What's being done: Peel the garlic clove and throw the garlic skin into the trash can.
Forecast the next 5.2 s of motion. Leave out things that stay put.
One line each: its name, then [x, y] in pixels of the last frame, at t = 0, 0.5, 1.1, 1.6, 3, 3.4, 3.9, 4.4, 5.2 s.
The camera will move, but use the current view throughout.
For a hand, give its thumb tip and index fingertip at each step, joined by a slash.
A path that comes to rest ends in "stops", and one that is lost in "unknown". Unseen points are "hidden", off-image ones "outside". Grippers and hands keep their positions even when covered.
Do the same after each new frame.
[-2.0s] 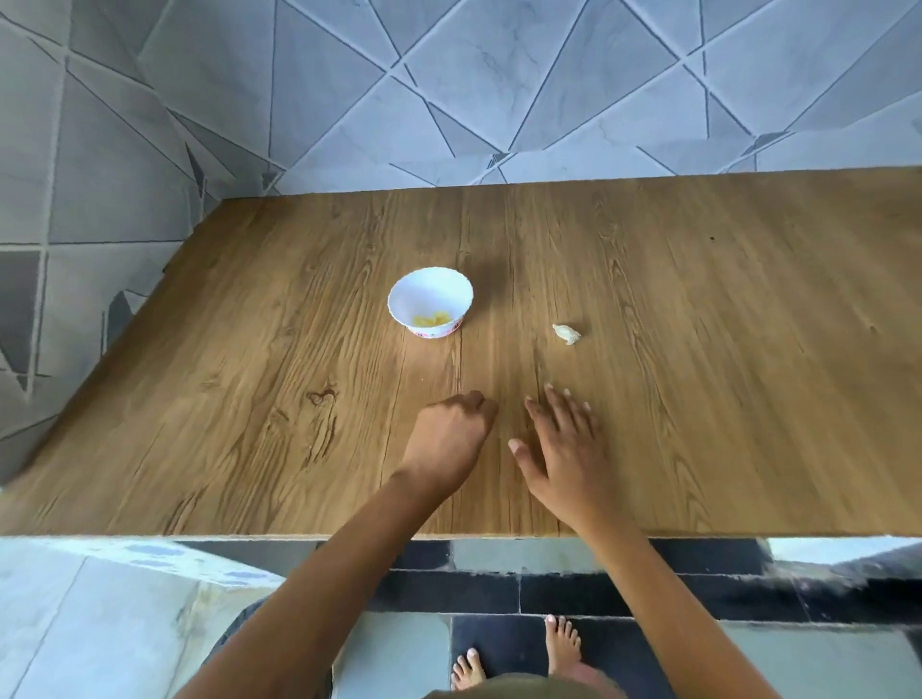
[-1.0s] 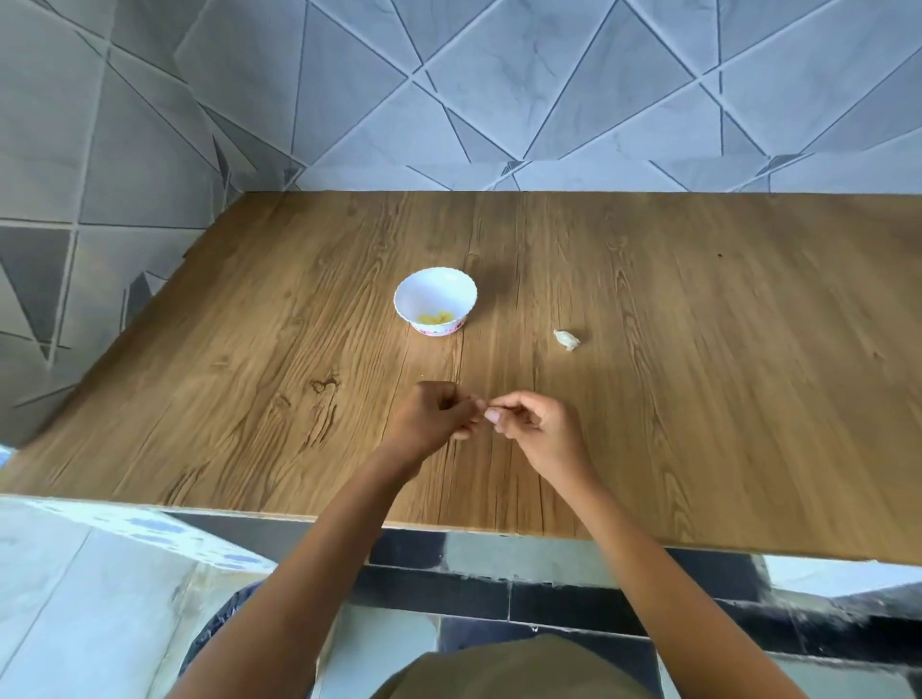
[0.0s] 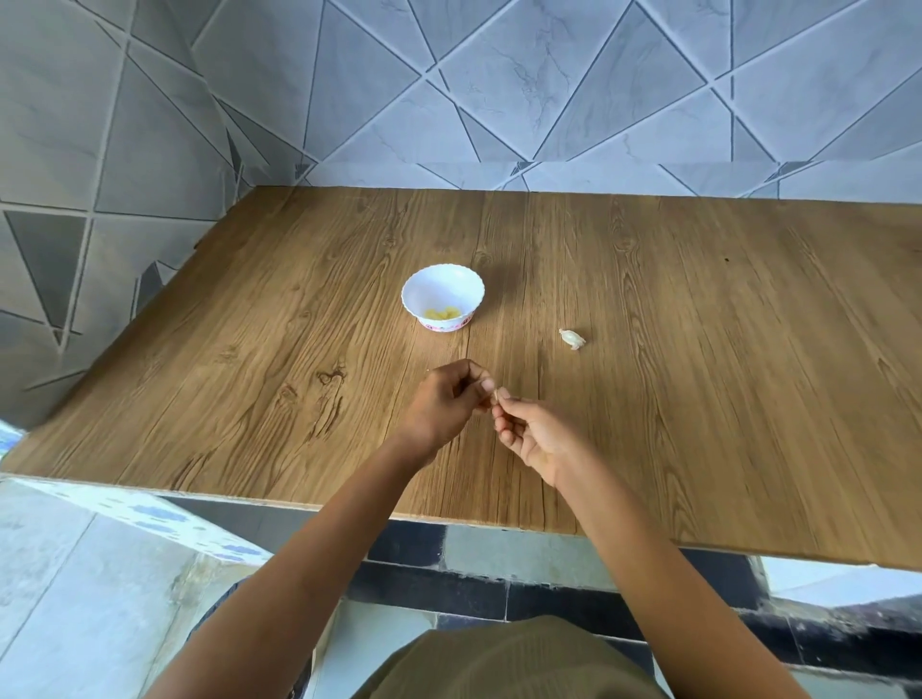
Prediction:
left hand: [491, 381]/[495, 391] [477, 376]/[486, 392] [470, 396]/[471, 393] [476, 383]/[482, 387] [479, 379]/[485, 377] [480, 376]/[482, 377] [481, 375]/[487, 374] [481, 379]/[486, 384] [467, 376]/[473, 381]

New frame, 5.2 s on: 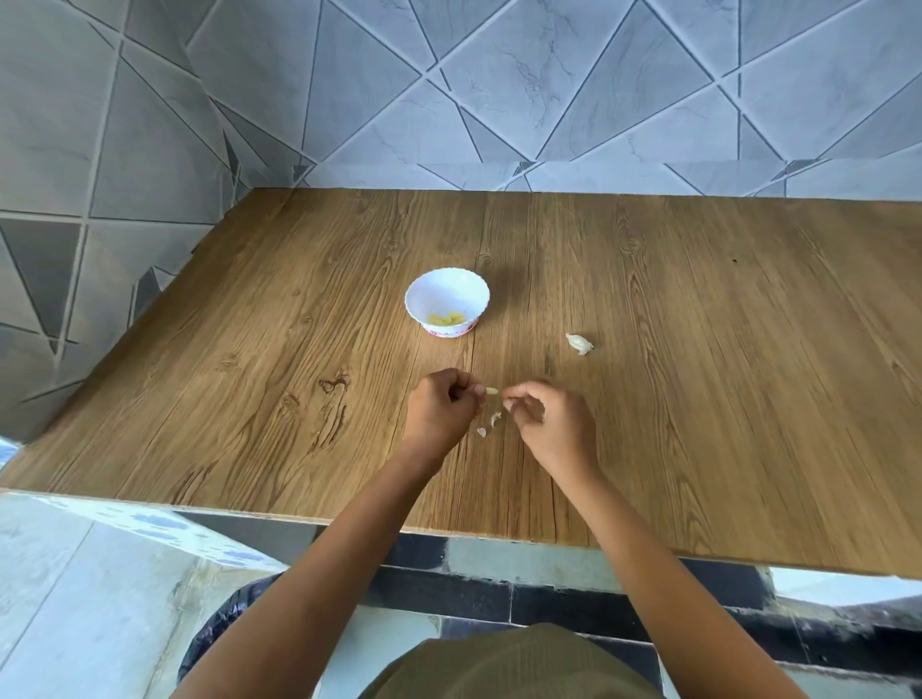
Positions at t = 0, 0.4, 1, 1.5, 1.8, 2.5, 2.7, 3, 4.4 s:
small garlic clove: [491, 391] [498, 397] [510, 391] [517, 393] [510, 400] [421, 369] stops
papery garlic skin scraps: [488, 425] [488, 425] [488, 425] [488, 425] [488, 425] [488, 425] [488, 425] [484, 429] [540, 424]
left hand: [474, 387]/[481, 392] [490, 395]/[498, 402] [472, 385]/[484, 394] [474, 400]/[498, 387] [498, 401]/[501, 397] [408, 370]/[421, 363] [442, 391]/[474, 380] [479, 424]/[507, 414] [470, 382]/[503, 382]
right hand: [508, 401]/[504, 397] [498, 403]/[497, 398] [514, 400]/[507, 391] [513, 400]/[519, 385] [509, 406]/[515, 384] [526, 430]/[545, 391] [525, 427]/[543, 389] [525, 425]/[545, 388] [543, 390]/[509, 388]

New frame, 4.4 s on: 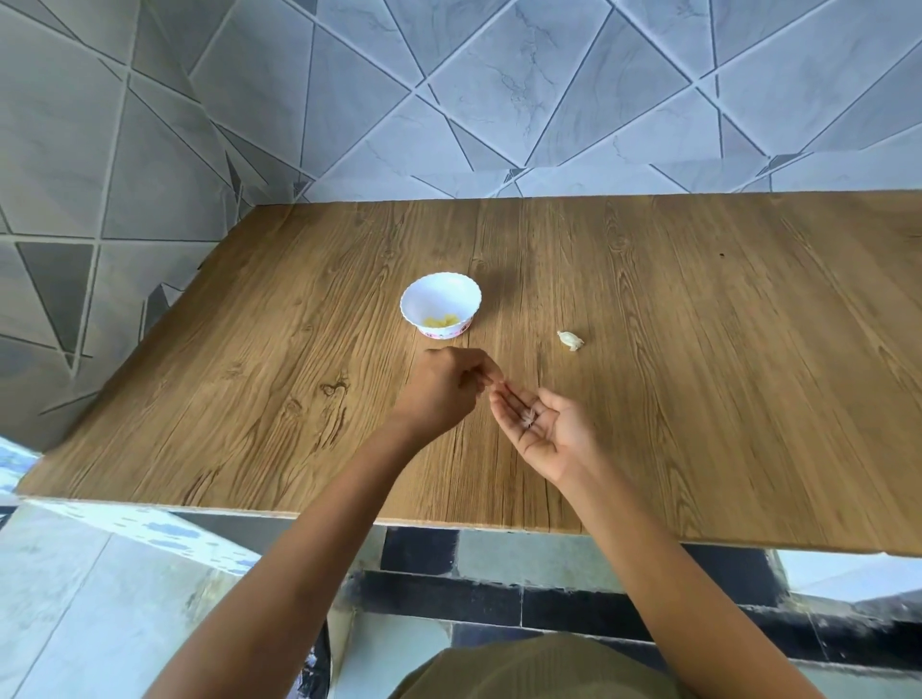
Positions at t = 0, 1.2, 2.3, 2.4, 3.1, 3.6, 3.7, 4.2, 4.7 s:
papery garlic skin scraps: [529, 417] [508, 408] stops
left hand: [460, 378]/[491, 377] [491, 393]/[492, 387] [414, 365]/[424, 366] [421, 367]/[426, 364] [449, 368]/[451, 367] [422, 373]/[425, 376] [433, 373]/[426, 375] [489, 400]/[494, 399] [472, 381]/[487, 375]
right hand: [531, 384]/[497, 383] [510, 379]/[487, 377] [512, 373]/[484, 370] [511, 373]/[482, 370] [505, 377]/[476, 374] [510, 379]/[482, 375] stops

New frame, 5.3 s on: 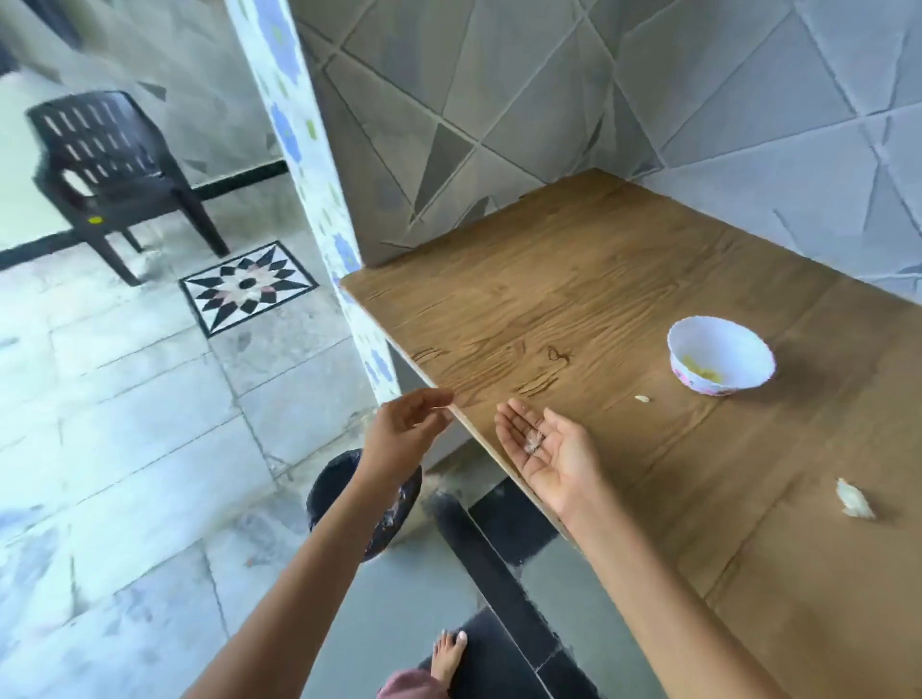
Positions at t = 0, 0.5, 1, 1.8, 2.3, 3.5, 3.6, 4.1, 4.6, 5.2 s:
papery garlic skin scraps: [533, 442] [333, 451] [336, 474] hidden hidden hidden hidden hidden hidden hidden
white unpeeled garlic chunk: [854, 499] [854, 499] [854, 499] [854, 499] [854, 499] [854, 499] [854, 499] [854, 499] [854, 499] [799, 467]
left hand: [447, 413]/[455, 396] [273, 465]/[280, 451] [285, 473]/[290, 468] [338, 481]/[347, 470] [342, 510]/[348, 513] [382, 421]/[384, 392] [448, 417]/[450, 390] [593, 390]/[625, 385] [682, 324]/[689, 332] [796, 454]/[839, 455]
right hand: [539, 410]/[507, 407] [332, 430]/[306, 431] [335, 460]/[322, 463] [352, 491]/[343, 502] [347, 492]/[339, 503] [466, 427]/[474, 392] [546, 450]/[559, 414] [703, 511]/[759, 485] [701, 513]/[763, 488] [788, 530]/[839, 513]

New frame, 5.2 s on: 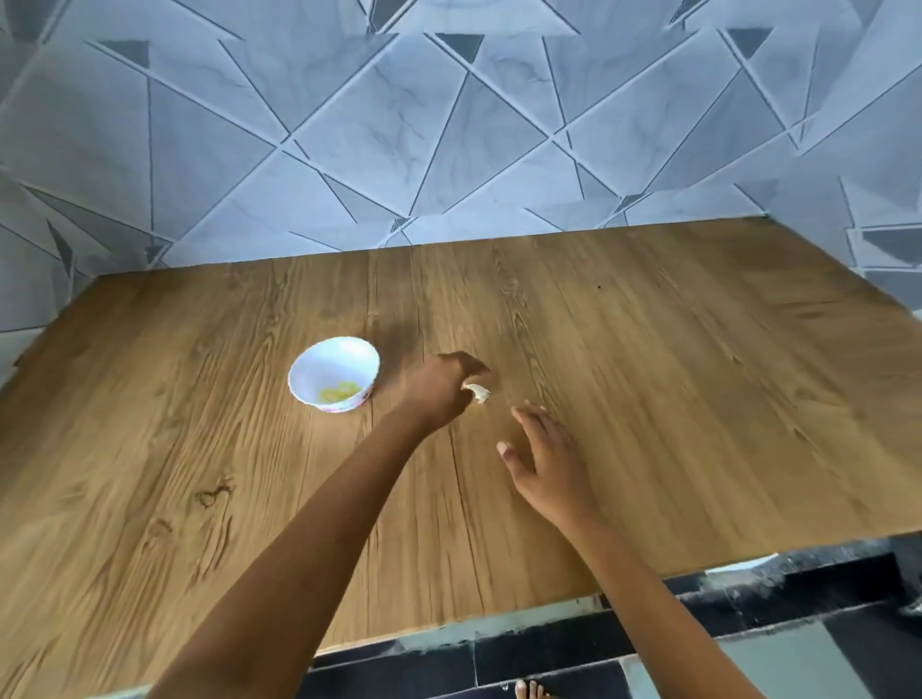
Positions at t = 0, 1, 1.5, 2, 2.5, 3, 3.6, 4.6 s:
small garlic clove: hidden hidden hidden [471, 391] [433, 428] [430, 492] [437, 496] [427, 454]
left hand: [468, 387]/[486, 367] [494, 385]/[488, 383] [485, 384]/[486, 382] [466, 380]/[468, 384] [434, 434]/[433, 424] [429, 493]/[428, 492] [429, 487]/[432, 486] [418, 449]/[430, 474]
right hand: [501, 440]/[512, 402] [492, 377]/[489, 372] [494, 382]/[491, 378] [489, 377]/[493, 371] [498, 394]/[488, 384] [459, 480]/[459, 435] [459, 481]/[458, 439] [427, 450]/[437, 471]

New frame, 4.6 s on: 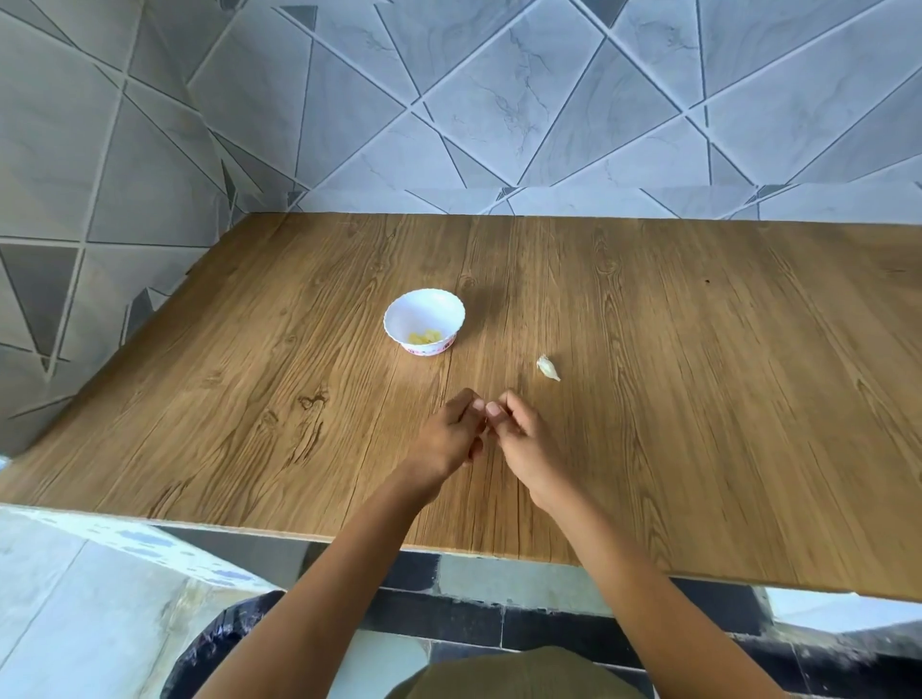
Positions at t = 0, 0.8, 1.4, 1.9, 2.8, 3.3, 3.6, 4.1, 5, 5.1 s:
left hand: [478, 401]/[484, 425] [485, 408]/[478, 422] [471, 417]/[467, 423] [485, 409]/[485, 415] [469, 414]/[469, 419] [463, 412]/[463, 414] [461, 410]/[464, 415] [475, 410]/[482, 411] [470, 410]/[470, 415] [471, 410]/[472, 417]
right hand: [486, 405]/[491, 425] [498, 411]/[493, 426] [500, 408]/[494, 427] [495, 406]/[487, 427] [490, 413]/[479, 420] [487, 422]/[499, 429] [480, 419]/[477, 406] [488, 411]/[483, 414] [476, 414]/[475, 409] [476, 415]/[474, 417]

